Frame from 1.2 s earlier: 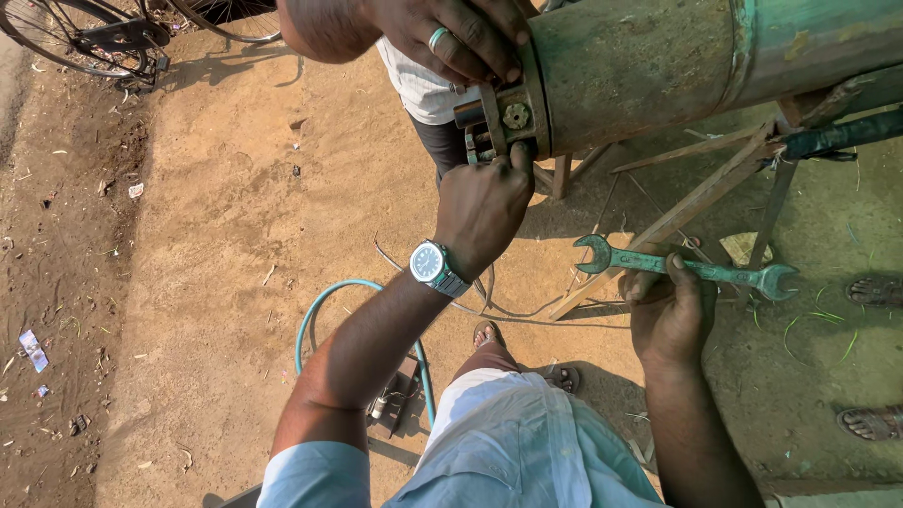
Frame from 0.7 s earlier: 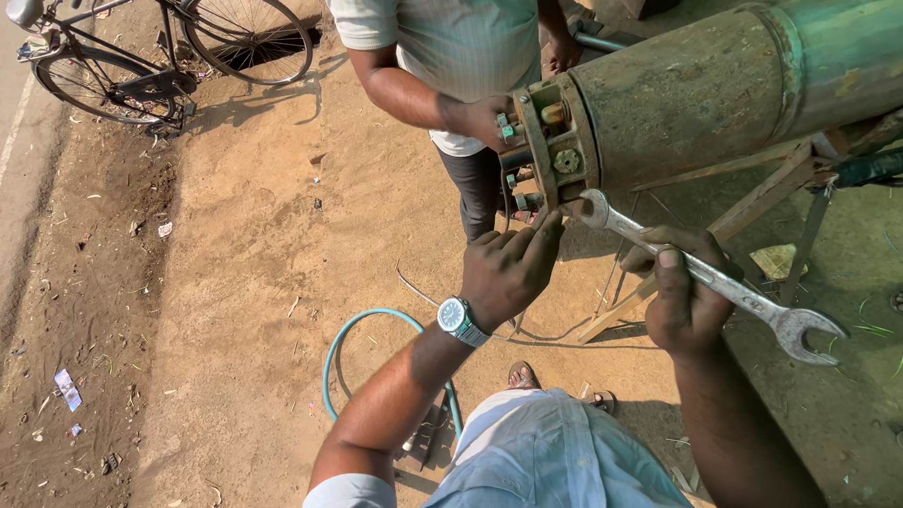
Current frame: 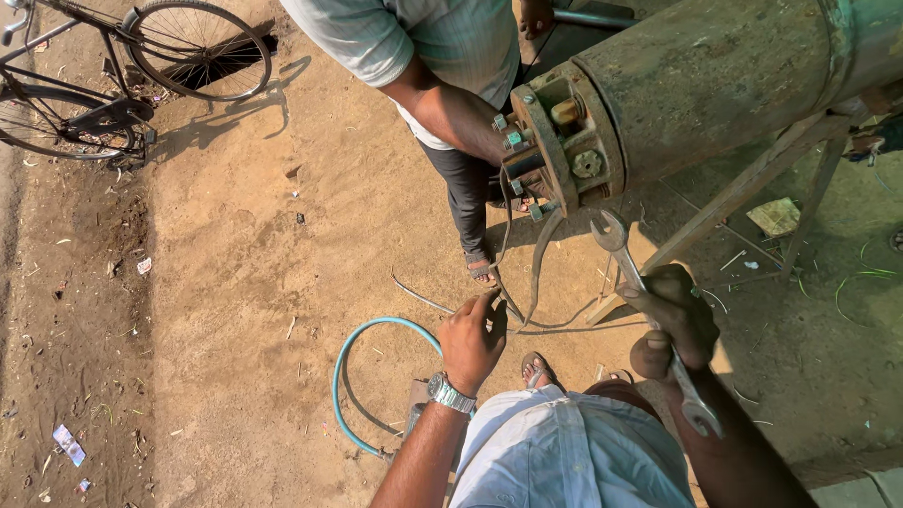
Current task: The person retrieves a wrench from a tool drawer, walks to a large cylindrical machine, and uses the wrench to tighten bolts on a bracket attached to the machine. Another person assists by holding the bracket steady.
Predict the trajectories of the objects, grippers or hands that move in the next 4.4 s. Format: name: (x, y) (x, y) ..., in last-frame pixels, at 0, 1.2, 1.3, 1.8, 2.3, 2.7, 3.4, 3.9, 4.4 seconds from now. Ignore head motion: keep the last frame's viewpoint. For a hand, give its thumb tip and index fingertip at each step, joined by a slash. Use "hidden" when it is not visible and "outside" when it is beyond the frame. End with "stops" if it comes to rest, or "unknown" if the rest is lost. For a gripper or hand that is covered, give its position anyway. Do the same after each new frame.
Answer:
double open-ended steel wrench: (655, 322) (641, 323) (671, 321) (617, 311) (690, 305) (620, 285) (728, 33) (669, 148) outside
left hand: (501, 320)/(498, 292) (511, 324)/(509, 303) (510, 324)/(507, 304) (506, 326)/(501, 308) (523, 320)/(521, 305) (526, 320)/(525, 304) (518, 327)/(515, 310) (491, 334)/(486, 317) (485, 332)/(481, 315)
right hand: (653, 325)/(633, 288) (633, 319)/(615, 280) (658, 309)/(630, 277) (593, 307)/(589, 271) (656, 266)/(630, 234) (598, 281)/(593, 243) (709, 4)/(685, 9) (611, 116)/(601, 121) outside

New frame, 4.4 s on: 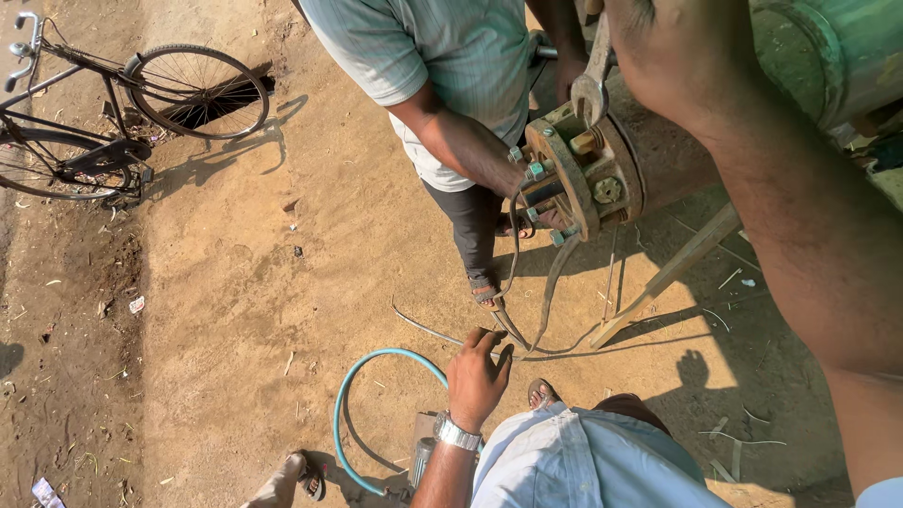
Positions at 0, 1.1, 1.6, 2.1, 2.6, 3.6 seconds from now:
double open-ended steel wrench: (605, 21) (643, 82) (868, 289) outside outside (775, 299)
left hand: (509, 354)/(504, 337) (516, 358)/(510, 342) (582, 180)/(568, 144) (586, 161)/(586, 150) (563, 147)/(553, 138) (562, 144)/(548, 143)
right hand: outside/(618, 11) (606, 84)/(617, 115) outside/(869, 270) (885, 312)/(837, 317) (891, 306)/(849, 323) (744, 295)/(733, 312)

